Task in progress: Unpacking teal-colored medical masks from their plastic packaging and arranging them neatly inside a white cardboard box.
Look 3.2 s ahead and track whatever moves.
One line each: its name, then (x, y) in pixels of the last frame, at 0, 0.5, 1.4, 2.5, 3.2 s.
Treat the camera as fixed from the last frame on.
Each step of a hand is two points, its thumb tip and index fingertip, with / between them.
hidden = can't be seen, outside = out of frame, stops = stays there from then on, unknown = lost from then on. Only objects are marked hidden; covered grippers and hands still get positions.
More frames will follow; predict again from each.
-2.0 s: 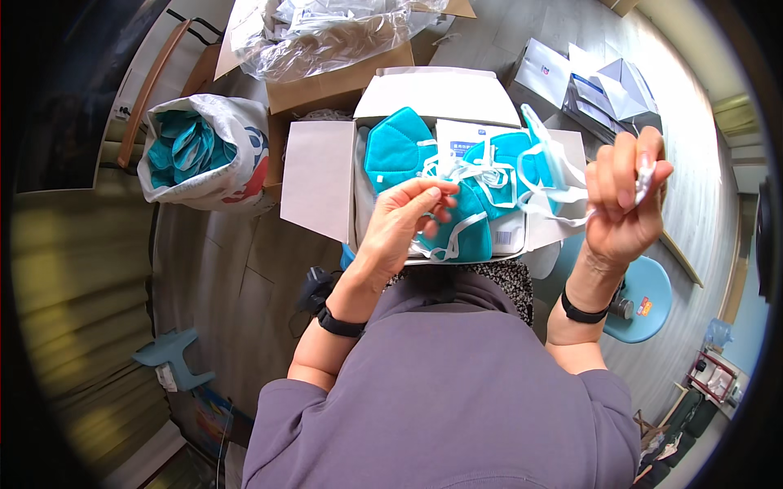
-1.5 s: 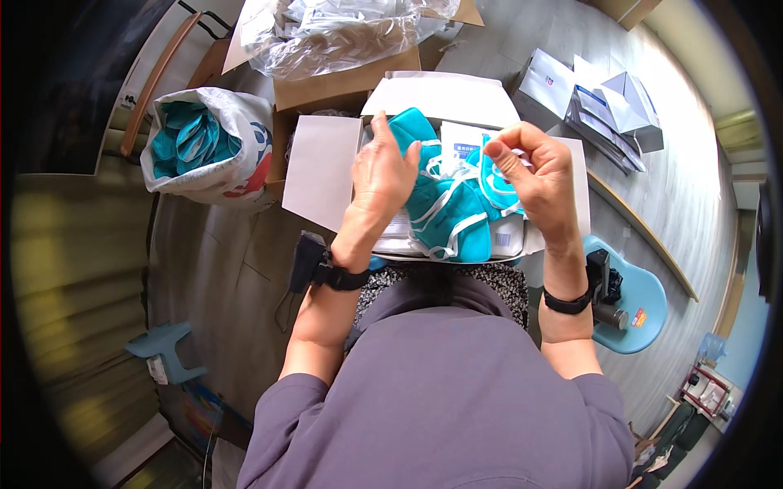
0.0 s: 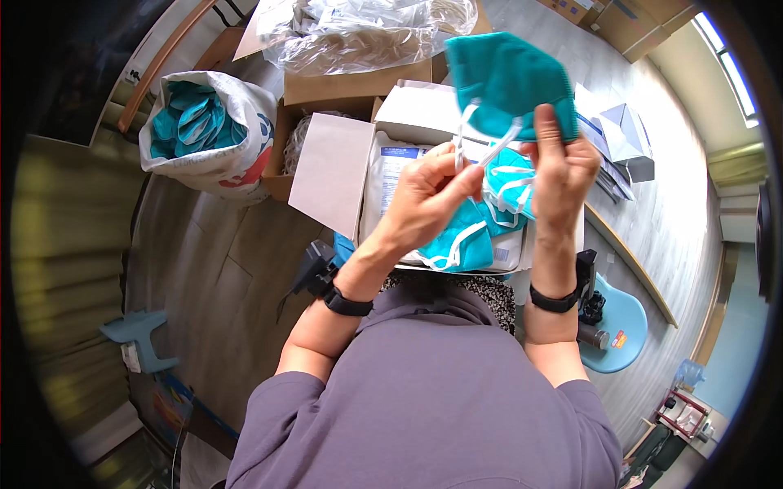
teal folded mask: (511, 181) (558, 204) (535, 211) (577, 180) (537, 235)
teal folded mask: (510, 86) (534, 130) (460, 145) (560, 159) hidden
teal folded mask: (460, 238) (460, 238) (460, 238) (457, 234) (492, 167)
left hand: (479, 173)/(474, 189) (437, 142)/(438, 173) (438, 185)/(428, 218) (449, 207)/(447, 187) (439, 171)/(441, 158)
right hand: (544, 109)/(531, 127) (548, 134)/(569, 110) (515, 146)/(514, 152) (610, 138)/(607, 163) (511, 143)/(505, 148)

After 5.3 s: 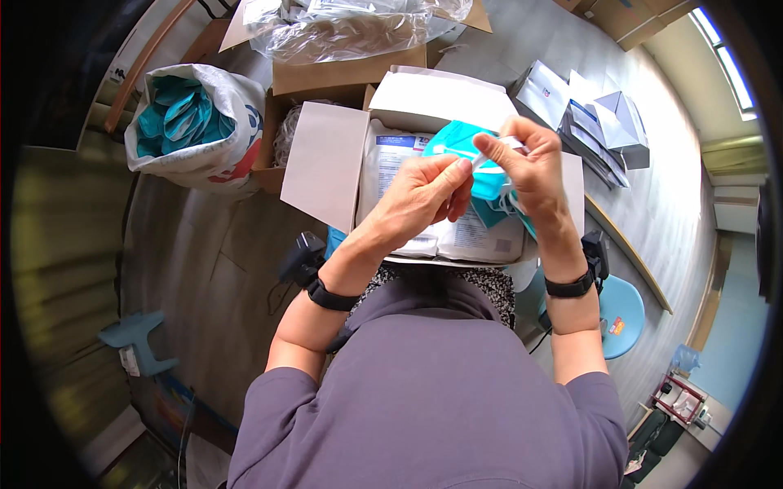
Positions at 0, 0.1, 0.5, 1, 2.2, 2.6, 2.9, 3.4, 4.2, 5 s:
teal folded mask: (524, 218) (535, 218) (547, 205) (512, 174) (557, 220) (567, 230) (557, 227) (566, 224) (559, 184) hidden
teal folded mask: (465, 153) (480, 153) (509, 150) (489, 192) hidden hidden hidden hidden hidden hidden
teal folded mask: (492, 211) (492, 211) (492, 211) hidden (500, 132) (545, 143) (525, 142) (550, 134) (488, 142) (512, 162)
left hand: (465, 162)/(461, 198) (459, 165)/(453, 204) (438, 197)/(424, 237) (434, 168)/(445, 172) (456, 133)/(449, 128) (427, 149)/(430, 131) (499, 162)/(477, 135) (392, 127)/(409, 158) (474, 165)/(474, 189) (503, 214)/(483, 238)
right hand: (476, 142)/(506, 162) (498, 131)/(529, 154) (546, 101)/(570, 134) (516, 123)/(546, 151) (558, 153)/(549, 153) (583, 132)/(584, 168) (556, 131)/(559, 156) (584, 121)/(582, 150) (469, 187)/(456, 145) (596, 127)/(590, 143)

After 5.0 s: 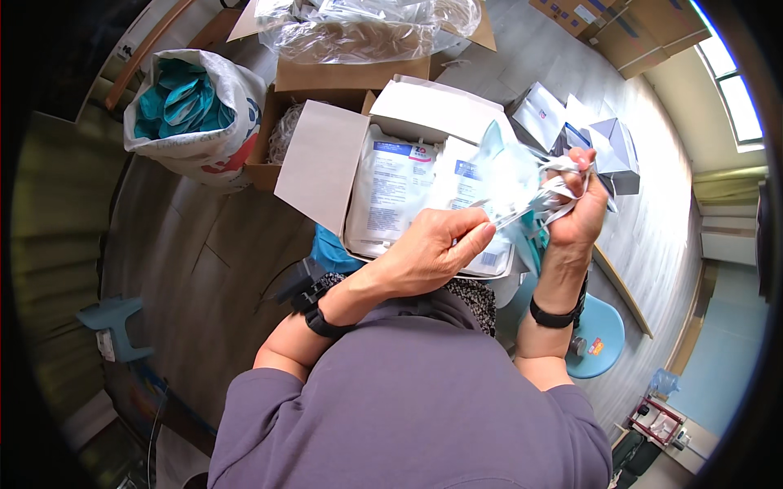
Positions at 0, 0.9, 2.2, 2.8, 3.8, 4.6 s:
teal folded mask: (504, 177) (442, 157) (404, 133) (388, 149) (424, 166) (375, 168)
left hand: (492, 226)/(471, 249) (437, 175)/(428, 178) (411, 160)/(388, 181) (387, 192)/(381, 169) (402, 193)/(405, 178) (370, 186)/(359, 202)
right hand: (589, 150)/(582, 165) (479, 186)/(465, 199) (423, 185)/(434, 180) (467, 151)/(471, 157) (421, 189)/(422, 191) (473, 170)/(470, 169)

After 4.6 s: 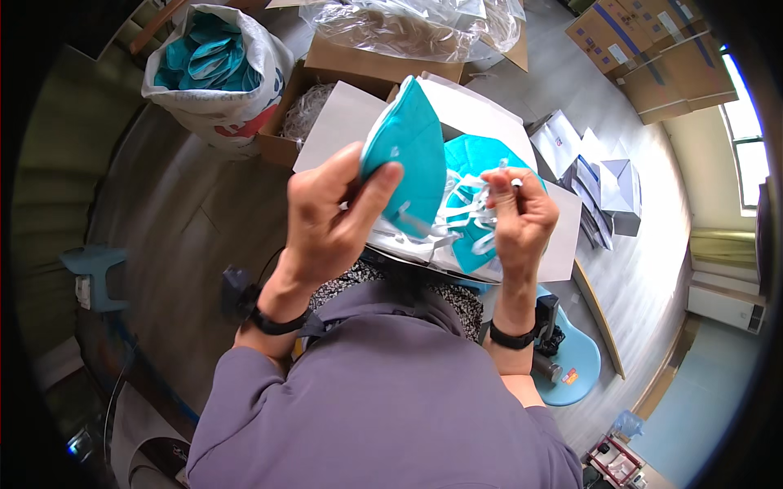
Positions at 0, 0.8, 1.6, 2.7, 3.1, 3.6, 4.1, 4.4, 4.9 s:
teal folded mask: hidden hidden (475, 166) (432, 137) (442, 174) (419, 147) (440, 170) (458, 172) (452, 149)
teal folded mask: (406, 156) (395, 142) (381, 205) (402, 264) (373, 287) (390, 271) (333, 265) (349, 274) (393, 272)
left hand: (398, 173)/(382, 187) (405, 184)/(388, 179) (372, 159)/(390, 159) (440, 174)/(438, 170) (429, 190)/(428, 181) (432, 186)/(426, 175) (410, 192)/(401, 204) (409, 194)/(407, 174) (427, 192)/(408, 196)
right hand: (494, 179)/(491, 178) (423, 200)/(430, 202) (510, 167)/(524, 159) (427, 200)/(442, 188) (536, 160)/(536, 168) (439, 190)/(450, 186) (491, 164)/(501, 146) (495, 164)/(497, 155) (439, 190)/(463, 179)

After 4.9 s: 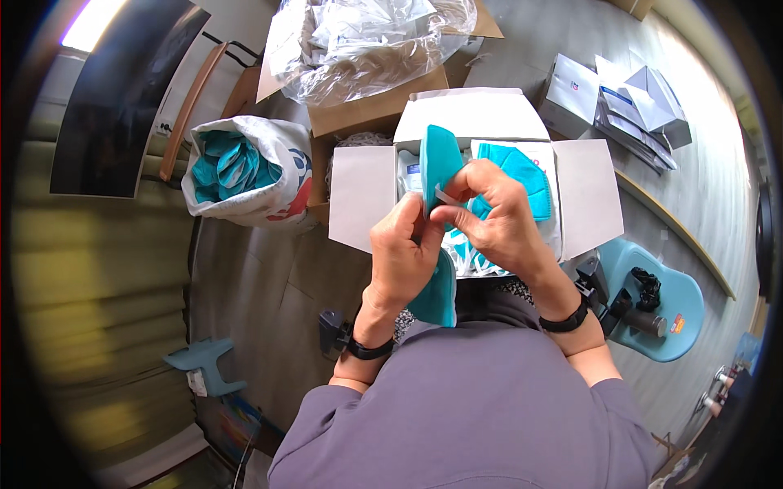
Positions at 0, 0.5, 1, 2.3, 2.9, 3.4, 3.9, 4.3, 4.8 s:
teal folded mask: hidden hidden hidden (509, 183) (459, 178) (430, 157) (453, 202) (396, 189) (391, 201)
teal folded mask: (440, 165) (431, 188) (405, 224) (382, 255) (471, 276) (470, 257) (467, 296) (469, 275) (448, 302)
teal folded mask: (436, 293) (415, 307) (396, 329) (371, 280) (422, 299) (434, 288) (427, 313) (428, 303) (417, 317)
left hand: (440, 212)/(424, 223) (422, 222)/(412, 233) (393, 246)/(392, 251) (345, 206)/(358, 212) (444, 209)/(445, 222) (435, 201)/(438, 200) (429, 231)/(424, 229) (436, 214)/(432, 201) (426, 235)/(426, 242)
right hand: (445, 207)/(459, 188) (464, 206)/(455, 178) (525, 161)/(511, 145) (520, 172)/(534, 158) (469, 161)/(472, 150) (444, 221)/(450, 208) (529, 134)/(528, 138) (440, 211)/(443, 202) (469, 175)/(470, 177)

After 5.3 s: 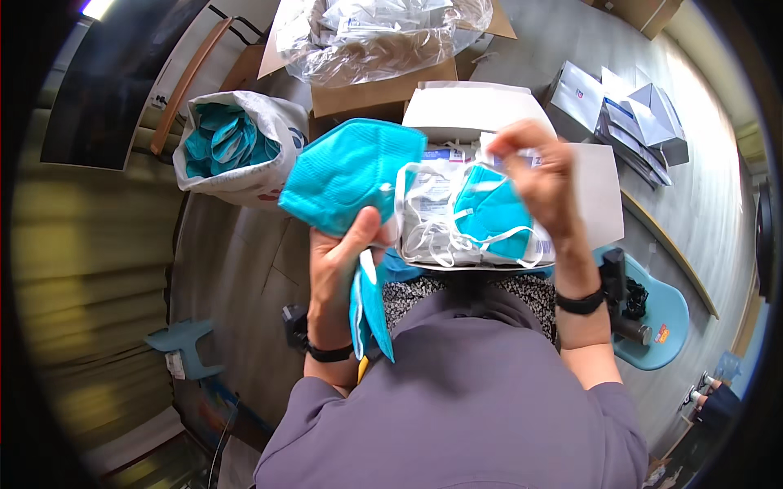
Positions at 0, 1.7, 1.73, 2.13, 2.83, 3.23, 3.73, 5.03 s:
teal folded mask: (493, 213) (493, 213) (493, 213) (493, 213) (493, 213) (486, 215) (460, 176) (380, 179)
teal folded mask: (352, 175) (385, 157) (385, 158) (391, 162) (380, 225) (373, 268) (454, 277) (451, 274)
teal folded mask: (376, 306) (426, 261) (429, 260) (431, 255) (377, 260) (371, 276) (435, 280) (436, 281)
teal folded mask: (361, 315) (398, 283) (401, 282) (405, 276) (359, 269) (362, 282) (421, 290) (420, 293)
left hand: (367, 208)/(380, 215) (373, 192)/(367, 216) (376, 191)/(370, 216) (375, 192)/(370, 200) (314, 180)/(354, 203) (328, 187)/(356, 232) (445, 201)/(442, 196) (424, 199)/(421, 195)
right hand: (506, 147)/(498, 135) (423, 204)/(418, 180) (417, 211)/(413, 188) (422, 228)/(418, 215) (428, 239)/(404, 220) (488, 198)/(498, 164) (488, 160)/(479, 142) (434, 198)/(432, 184)

